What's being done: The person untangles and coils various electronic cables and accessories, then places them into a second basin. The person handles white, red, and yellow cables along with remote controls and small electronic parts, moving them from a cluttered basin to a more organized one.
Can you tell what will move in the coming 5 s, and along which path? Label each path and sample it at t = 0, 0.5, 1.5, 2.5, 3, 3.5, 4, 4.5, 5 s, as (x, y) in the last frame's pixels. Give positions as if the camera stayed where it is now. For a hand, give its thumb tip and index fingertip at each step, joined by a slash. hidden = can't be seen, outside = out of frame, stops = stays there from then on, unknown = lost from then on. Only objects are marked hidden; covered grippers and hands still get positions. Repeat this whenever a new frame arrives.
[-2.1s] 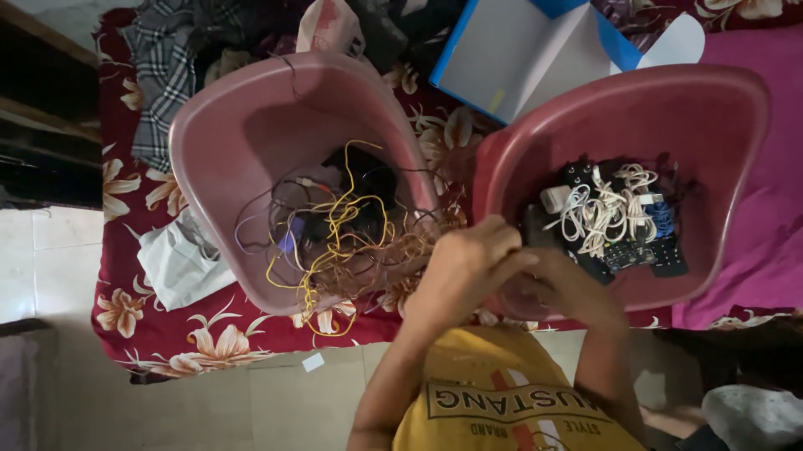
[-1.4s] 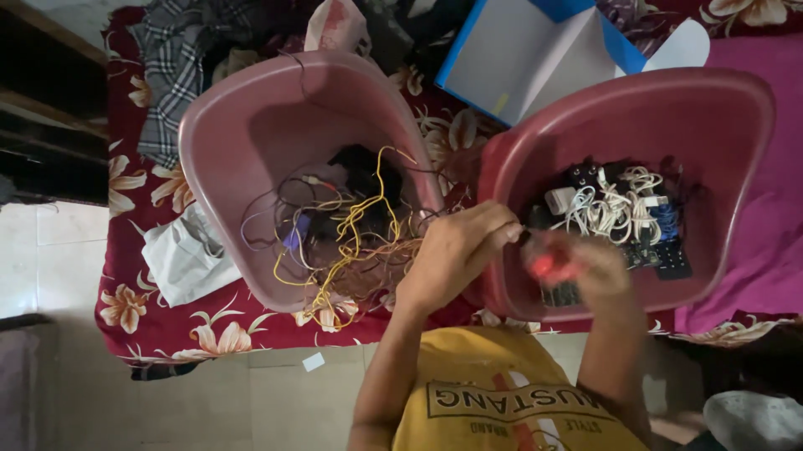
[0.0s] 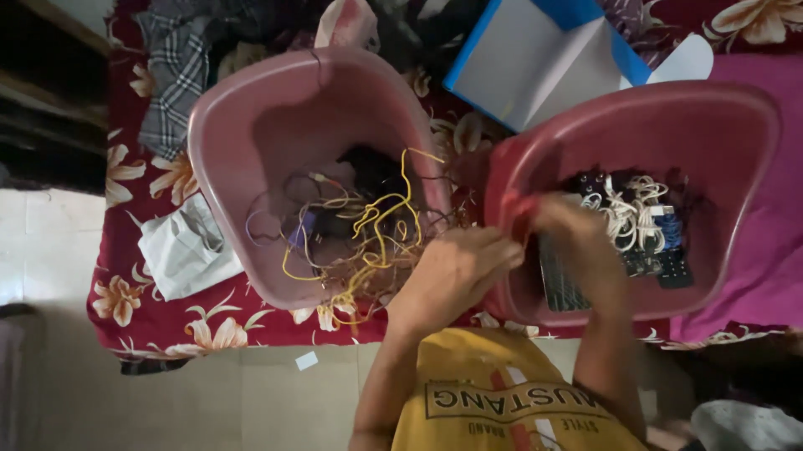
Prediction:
red cable: (519, 208) (531, 216) (568, 217) (529, 244) (599, 225) (605, 208) (611, 189) (598, 227) (563, 251)
yellow cable: (374, 229) (374, 229) (374, 229) (374, 229) (374, 229) (321, 234) (344, 226) stops
left hand: (516, 266)/(517, 254) (523, 248)/(517, 196) (518, 237)/(527, 204) (503, 229)/(512, 221) (477, 254)/(480, 213) (381, 217)/(381, 190) (524, 280)/(540, 259) (530, 243)/(533, 232) (526, 226)/(530, 207)
right hand: (540, 220)/(528, 217) (544, 220)/(528, 209) (576, 221)/(573, 200) (535, 250)/(532, 223) (621, 233)/(628, 213) unknown

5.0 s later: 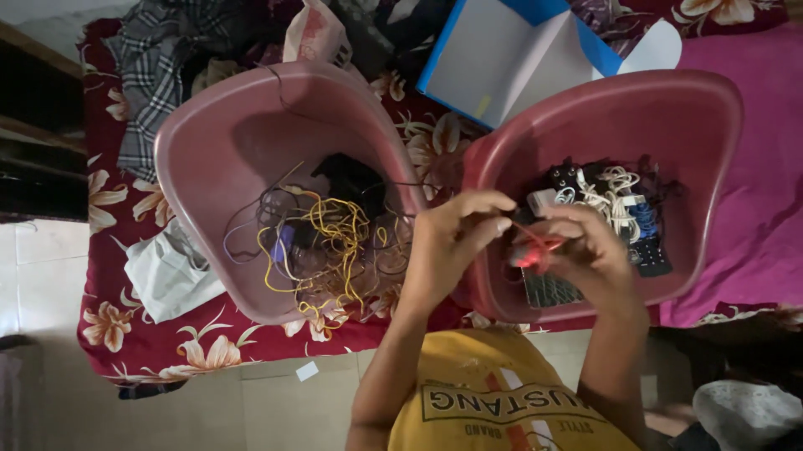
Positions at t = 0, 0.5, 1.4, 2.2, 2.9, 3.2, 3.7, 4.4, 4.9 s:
red cable: (534, 248) (549, 220) (554, 217) (617, 205) (594, 179) (585, 165) stops
left hand: (504, 223)/(506, 204) (527, 247)/(535, 227) (530, 236)/(531, 217) (592, 207)/(592, 197) (567, 170)/(578, 162) (532, 180)/(543, 172) (399, 231)/(394, 210) (308, 209)/(301, 201) (313, 186)/(307, 183)
right hand: (541, 253)/(543, 220) (559, 232)/(548, 193) (567, 225)/(551, 190) (614, 219)/(625, 202) (591, 195)/(600, 173) (589, 189)/(596, 163) (409, 223)/(392, 200) (378, 222)/(350, 199) (331, 203)/(320, 194)

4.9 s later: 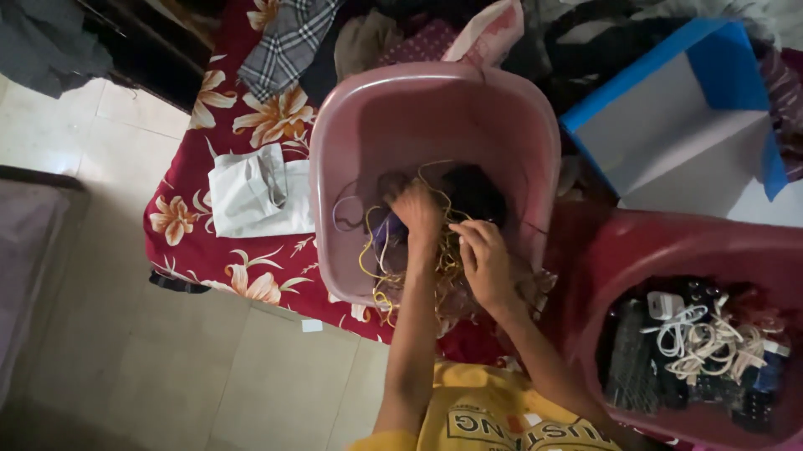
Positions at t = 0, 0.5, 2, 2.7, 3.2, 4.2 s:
white cable with orange plug: (420, 194) (420, 193) (634, 275) (607, 295) (698, 294) (695, 299)
left hand: (424, 193)/(419, 187) (446, 215)/(441, 208) (550, 291)/(556, 281) (615, 298)/(617, 272) (554, 280)/(559, 267) (580, 304)/(586, 284)
right hand: (462, 237)/(455, 223) (460, 228)/(444, 189) (622, 287)/(599, 282) (576, 297)/(564, 277) (661, 292)/(637, 296) (665, 296)/(644, 287)

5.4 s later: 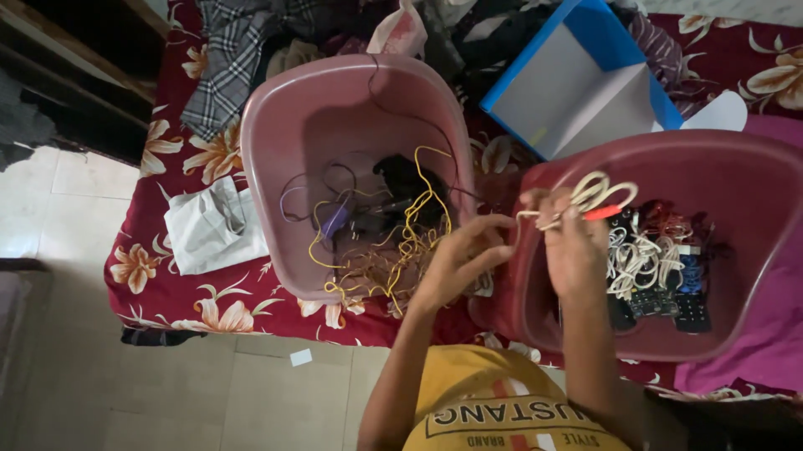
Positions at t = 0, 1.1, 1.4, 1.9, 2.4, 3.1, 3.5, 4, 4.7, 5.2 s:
white cable with orange plug: (587, 203) (516, 242) (527, 220) (523, 233) (486, 276) (561, 204) (563, 210) (558, 211) (558, 217) (540, 223)
left hand: (511, 251)/(509, 218) (486, 239)/(485, 230) (499, 269)/(499, 267) (495, 229)/(501, 222) (503, 244)/(506, 234) (517, 246)/(529, 224) (530, 256)/(537, 226) (548, 253)/(560, 235) (531, 242)/(542, 217) (527, 237)/(528, 221)
right hand: (564, 206)/(553, 212) (516, 260)/(509, 254) (526, 233)/(532, 224) (527, 250)/(516, 233) (514, 291)/(492, 273) (553, 219)/(543, 213) (559, 223)/(567, 194) (547, 234)/(563, 210) (552, 236)/(559, 216) (548, 236)/(547, 212)

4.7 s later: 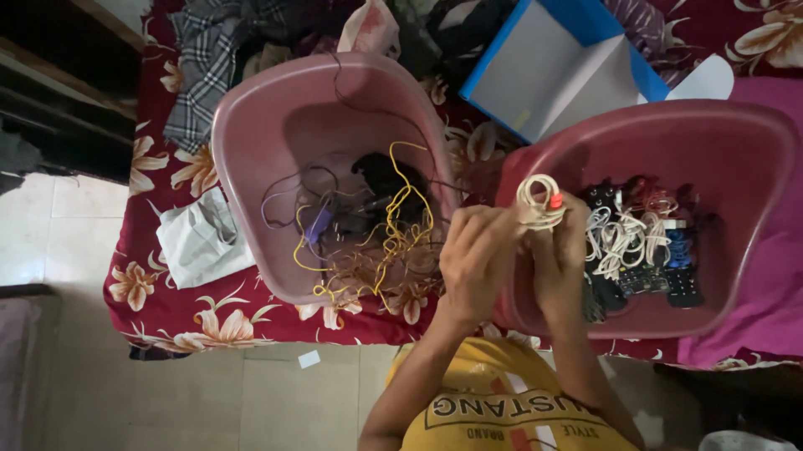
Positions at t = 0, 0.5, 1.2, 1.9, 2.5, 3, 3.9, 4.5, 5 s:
white cable with orange plug: (540, 204) (521, 212) (519, 226) (623, 213) (753, 253) (733, 234) hidden hidden (699, 254)
yellow cable: (397, 225) (397, 225) (397, 225) (397, 225) (397, 225) (397, 225) (420, 205) (406, 186) (410, 201)
left hand: (513, 232)/(520, 206) (508, 227)/(507, 212) (506, 222)/(496, 187) (599, 237)/(585, 184) (705, 281)/(718, 230) (697, 278)/(731, 238) (407, 217)/(401, 197) (379, 190)/(377, 167) (390, 196)/(393, 178)
right hand: (536, 223)/(542, 203) (531, 224)/(527, 200) (525, 238)/(523, 215) (602, 236)/(621, 207) (739, 278)/(755, 272) (716, 260)/(732, 245) (426, 200)/(407, 185) (421, 175)/(411, 159) (445, 189)/(445, 183)

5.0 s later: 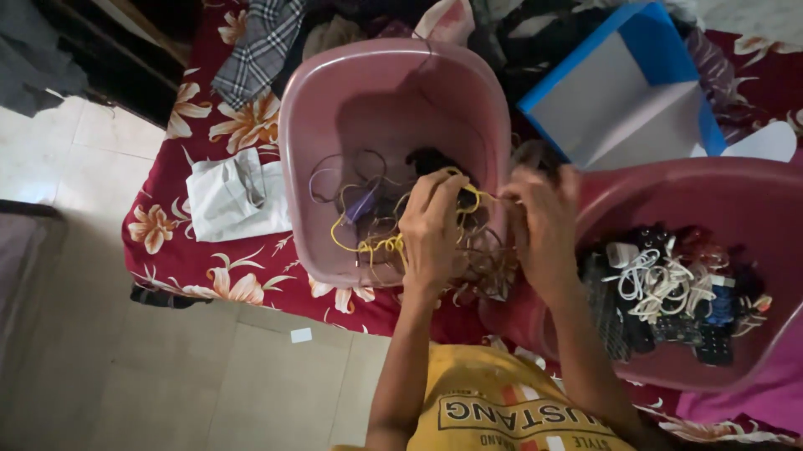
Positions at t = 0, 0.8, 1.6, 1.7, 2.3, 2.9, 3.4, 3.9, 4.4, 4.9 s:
yellow cable: (464, 203) (463, 214) (488, 202) (496, 200) (532, 248) (556, 242) (581, 232) (547, 237) (552, 234) (548, 263)
left hand: (454, 193)/(463, 176) (524, 223)/(530, 209) (461, 222)/(468, 193) (455, 228)/(460, 193) (296, 191)/(297, 182) (506, 234)/(515, 216) (380, 207)/(375, 170) (592, 255)/(590, 211) (579, 243)/(598, 217) (594, 271)/(609, 251)
right hand: (509, 199)/(511, 193) (554, 213)/(532, 190) (588, 202)/(567, 190) (591, 197)/(567, 189) (707, 228)/(681, 223) (725, 250)/(699, 241) (781, 308)/(755, 266) (627, 238)/(595, 231) (667, 241)/(639, 244) (693, 248)/(661, 224)

